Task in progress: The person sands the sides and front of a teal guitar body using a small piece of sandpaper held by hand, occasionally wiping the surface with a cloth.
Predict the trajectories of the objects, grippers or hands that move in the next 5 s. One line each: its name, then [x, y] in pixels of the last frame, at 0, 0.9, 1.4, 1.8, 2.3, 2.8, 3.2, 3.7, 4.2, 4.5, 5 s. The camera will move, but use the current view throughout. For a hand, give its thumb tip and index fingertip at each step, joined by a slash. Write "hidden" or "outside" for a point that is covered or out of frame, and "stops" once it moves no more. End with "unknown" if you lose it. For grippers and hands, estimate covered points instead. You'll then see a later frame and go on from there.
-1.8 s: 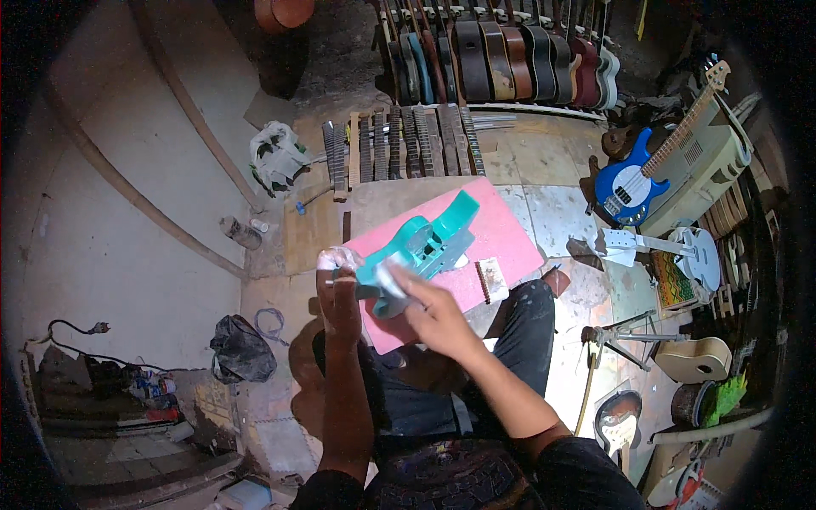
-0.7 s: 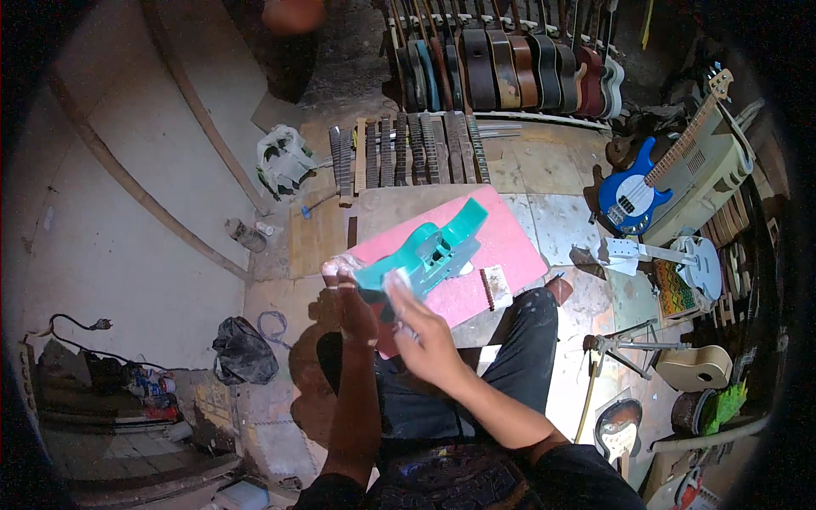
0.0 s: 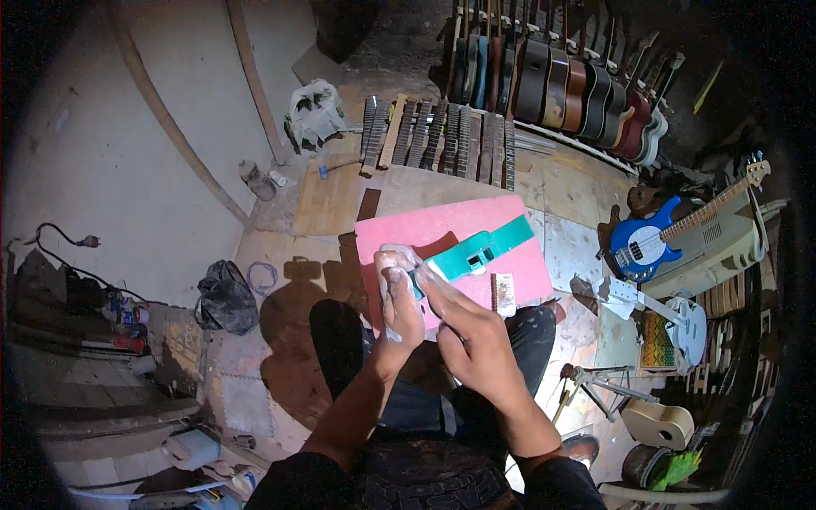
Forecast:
teal guitar body: [459, 261] [462, 256] [468, 258] [464, 264] [465, 268] [475, 271] [472, 283] [480, 286] [476, 276] [471, 277] [472, 285]
small piece of white sandpaper: [432, 273] [433, 268] [443, 272] [449, 288] [435, 284] [454, 284] [437, 315] [451, 302] [457, 291] [455, 294] [446, 309]
left hand: [386, 268]/[408, 266] [385, 274]/[406, 267] [390, 284]/[413, 275] [388, 295]/[416, 276] [399, 293]/[413, 285] [404, 307]/[413, 297] [425, 329]/[420, 316] [430, 333]/[426, 322] [414, 325]/[417, 310] [412, 329]/[411, 317] [419, 326]/[416, 306]
right hand: [451, 331]/[422, 281] [447, 333]/[422, 281] [460, 347]/[424, 292] [464, 345]/[427, 292] [456, 330]/[432, 284] [462, 334]/[439, 291] [465, 351]/[437, 312] [475, 344]/[447, 304] [464, 345]/[443, 300] [463, 345]/[439, 302] [462, 350]/[441, 312]

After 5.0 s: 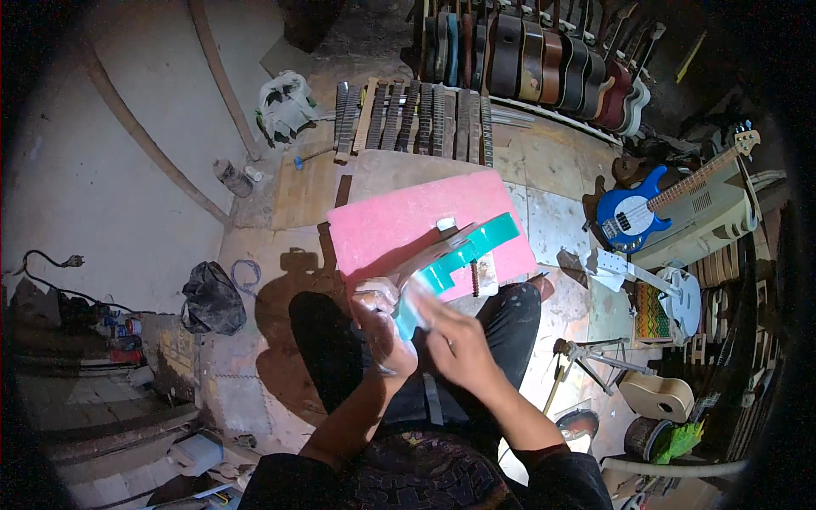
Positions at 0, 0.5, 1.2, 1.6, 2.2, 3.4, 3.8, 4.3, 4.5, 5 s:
teal guitar body: [441, 268] [433, 258] [429, 240] [430, 243] [419, 239] [424, 240] [426, 239] [429, 226] [439, 225] [446, 228]
small piece of white sandpaper: [413, 296] [405, 298] [405, 261] [404, 265] [379, 272] [441, 292] [437, 288] [432, 250] [463, 256] [460, 261]
left hand: [388, 314]/[384, 294] [358, 299]/[373, 286] [347, 262]/[375, 257] [356, 260]/[378, 254] [340, 238]/[375, 243] [399, 255]/[376, 247] [354, 234]/[379, 244] [378, 237]/[400, 245] [403, 227]/[428, 239] [436, 255]/[434, 239]
right hand: [435, 338]/[406, 299] [411, 350]/[396, 296] [398, 321]/[385, 269] [399, 319]/[382, 269] [393, 320]/[359, 286] [449, 338]/[438, 296] [445, 336]/[436, 290] [430, 318]/[427, 255] [443, 307]/[437, 262] [460, 318]/[443, 264]

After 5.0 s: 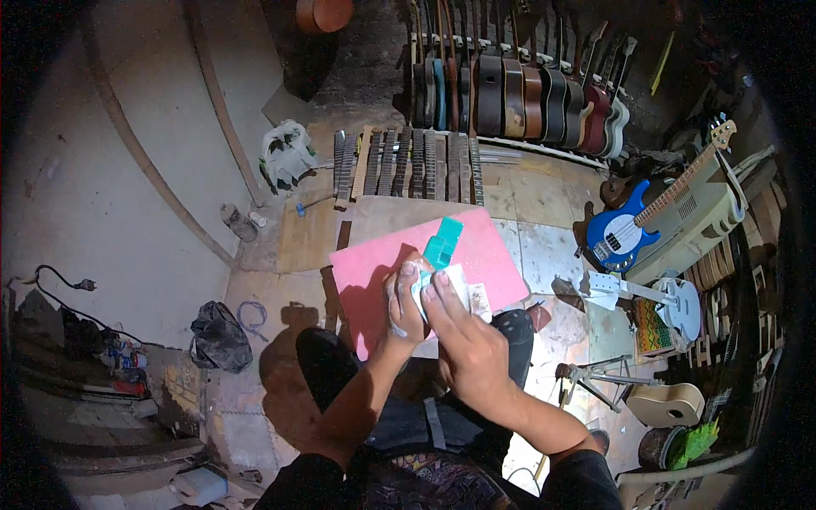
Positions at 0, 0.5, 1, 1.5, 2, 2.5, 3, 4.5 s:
teal guitar body: [435, 258] [444, 271] [424, 285] [415, 298] [411, 300] [423, 310] [423, 316] [432, 266]
small piece of white sandpaper: [446, 283] [434, 288] [414, 324] [401, 324] [399, 322] [396, 342] [400, 350] [419, 288]
left hand: [427, 281]/[425, 269] [382, 298]/[420, 299] [405, 348]/[397, 269] [419, 385]/[367, 322] [413, 391]/[361, 341] [421, 392]/[373, 346] [409, 385]/[372, 345] [423, 290]/[389, 265]
right hand: [450, 334]/[431, 285] [463, 349]/[421, 305] [444, 367]/[406, 320] [426, 362]/[388, 324] [422, 360]/[384, 324] [428, 376]/[394, 336] [428, 380]/[395, 341] [418, 336]/[419, 286]

